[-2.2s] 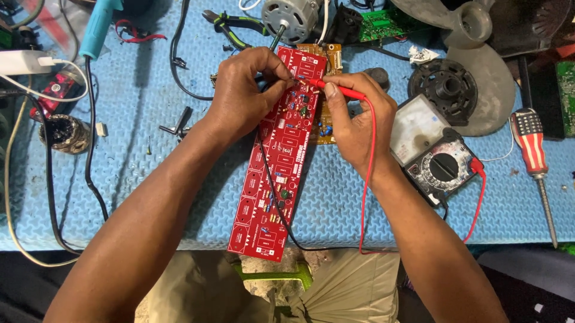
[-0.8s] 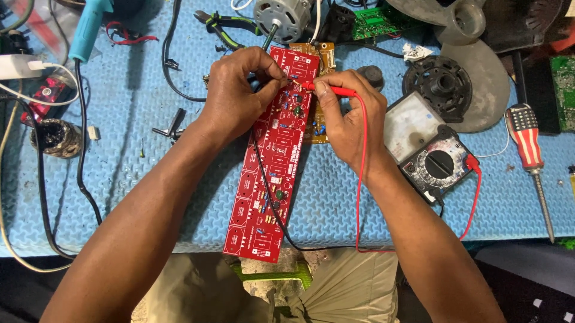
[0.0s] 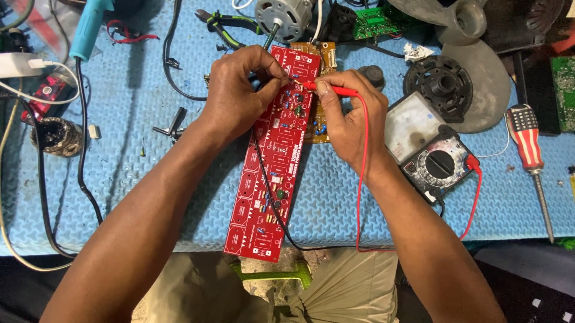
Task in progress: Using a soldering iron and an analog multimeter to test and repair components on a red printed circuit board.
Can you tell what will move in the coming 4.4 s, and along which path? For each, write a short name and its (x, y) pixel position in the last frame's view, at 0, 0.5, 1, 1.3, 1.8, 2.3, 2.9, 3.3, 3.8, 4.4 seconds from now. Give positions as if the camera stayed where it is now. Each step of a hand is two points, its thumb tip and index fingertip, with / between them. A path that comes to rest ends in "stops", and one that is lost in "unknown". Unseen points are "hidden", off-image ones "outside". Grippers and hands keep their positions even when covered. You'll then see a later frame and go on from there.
red multimeter test probe: (332, 89) (333, 89) (354, 87) (356, 87) (357, 87) (358, 87) (356, 86) (354, 87) (354, 87) (359, 88)
black multimeter test lead: (257, 83) (257, 82) (261, 86) (272, 92) (278, 93) (278, 94) (277, 93) (277, 93) (277, 93) (264, 84)
left hand: (283, 76)/(281, 79) (281, 76)/(281, 80) (283, 77)/(285, 82) (291, 86)/(291, 92) (292, 88)/(295, 94) (289, 89)/(293, 94) (288, 89)/(291, 94) (288, 89)/(292, 94) (289, 89)/(292, 94) (279, 78)/(289, 82)
right hand: (323, 84)/(320, 86) (323, 85)/(319, 86) (346, 79)/(339, 86) (347, 78)/(342, 90) (349, 78)/(343, 91) (348, 77)/(343, 92) (346, 76)/(342, 90) (346, 77)/(340, 89) (344, 77)/(340, 90) (351, 78)/(343, 91)

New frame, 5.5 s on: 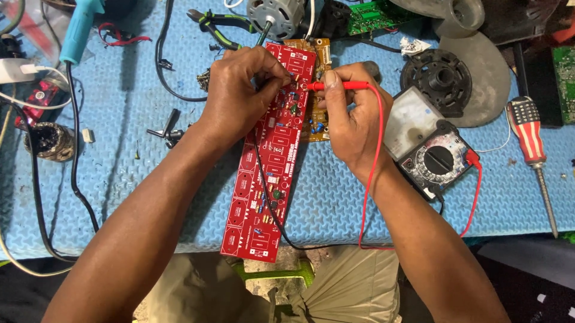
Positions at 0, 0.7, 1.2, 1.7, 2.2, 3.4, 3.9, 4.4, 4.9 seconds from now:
red multimeter test probe: (343, 85) (337, 88) (336, 87) (336, 86) (336, 86) (337, 86) (338, 87) (329, 78) (326, 80)
black multimeter test lead: (261, 83) (260, 83) (259, 83) (259, 83) (257, 81) (258, 82) (251, 75) stops
left hand: (282, 78)/(283, 81) (286, 77)/(285, 79) (284, 78)/(284, 80) (285, 78)/(285, 80) (289, 75)/(282, 79) (289, 76)/(283, 79) (280, 67)/(275, 72) (270, 68)/(271, 68) (272, 68)/(271, 68)
right hand: (331, 77)/(326, 84) (325, 80)/(320, 86) (322, 79)/(318, 87) (322, 78)/(319, 86) (321, 78)/(319, 86) (322, 78)/(320, 87) (324, 80)/(320, 85) (314, 76)/(312, 70) (311, 78)/(311, 74)

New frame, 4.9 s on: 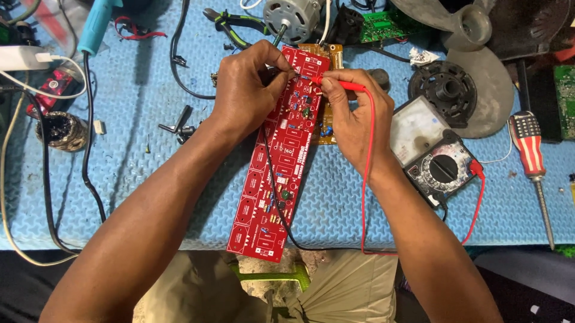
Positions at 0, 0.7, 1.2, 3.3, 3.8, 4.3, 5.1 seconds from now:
red multimeter test probe: (341, 84) (344, 83) (343, 83) hidden (453, 117) (469, 55) (448, 48)
black multimeter test lead: (267, 74) (267, 75) (267, 75) (258, 67) (259, 70) stops
analog multimeter: (430, 152) (430, 152) (430, 152) (430, 152) (418, 145) (426, 69) (402, 60)
left hand: (287, 70)/(287, 70) (289, 70)/(286, 71) (288, 70)/(287, 71) (272, 64)/(276, 65) (272, 66)/(275, 64) (270, 68)/(277, 66) (267, 70)/(276, 67)

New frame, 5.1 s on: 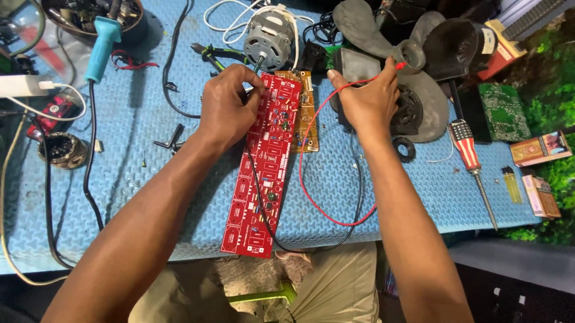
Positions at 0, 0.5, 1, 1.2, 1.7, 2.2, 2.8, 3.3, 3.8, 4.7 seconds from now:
red multimeter test probe: (392, 71) (407, 66) (414, 41) (407, 49) (415, 38) (409, 43) (380, 25) (340, 72) (344, 84) (337, 92)
black multimeter test lead: (245, 94) (248, 94) (249, 94) (249, 95) (247, 94) (249, 94) (248, 95) (231, 97) (283, 110) (315, 113)
analog multimeter: (359, 81) (376, 68) (382, 46) (375, 55) (384, 43) (375, 48) (379, 63) stops
left hand: (252, 90)/(260, 88) (255, 92)/(263, 90) (257, 91)/(265, 90) (257, 91)/(265, 91) (255, 91)/(264, 91) (258, 91)/(267, 90) (263, 89)/(269, 89) (252, 86)/(250, 81) (299, 103)/(300, 95) outside
right hand: (331, 71)/(391, 58) (348, 66)/(410, 50) (353, 40)/(413, 27) (347, 50)/(405, 35) (353, 36)/(412, 24) (350, 40)/(405, 29) (337, 52)/(365, 31) (334, 106)/(316, 76) (323, 110)/(326, 98) (319, 110)/(327, 110)

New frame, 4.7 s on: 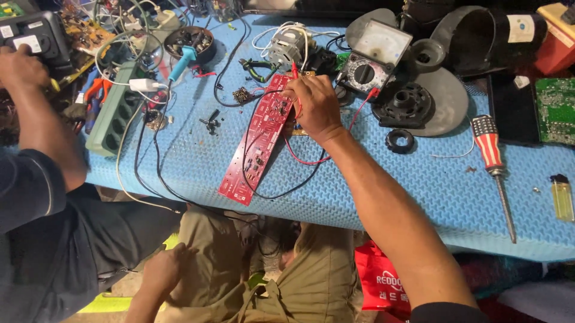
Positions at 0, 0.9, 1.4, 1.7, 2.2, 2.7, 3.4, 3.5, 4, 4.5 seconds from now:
red multimeter test probe: (296, 75) (297, 74) (303, 73) (300, 74) (303, 71) (303, 74) (276, 84) (277, 86) (266, 92) (269, 85)
black multimeter test lead: (278, 92) (279, 91) (284, 89) (282, 91) (284, 88) (286, 93) (263, 104) (263, 106) (255, 111) (256, 105)
left hand: (192, 250)/(182, 255) (129, 304)/(122, 303) (153, 290)/(130, 311) (31, 252)/(43, 262) (138, 248)/(145, 241) (260, 279)/(254, 272) (260, 300)/(248, 287) (265, 301)/(247, 289) (261, 289)/(242, 284) (271, 292)/(276, 278)
right hand: (281, 89)/(288, 89) (281, 87)/(288, 88) (288, 87)/(295, 89) (288, 87)/(293, 90) (288, 84)/(292, 84) (290, 89)/(294, 88) (266, 102)/(273, 103) (267, 101)/(274, 103) (260, 106)/(262, 107) (257, 101)/(265, 103)

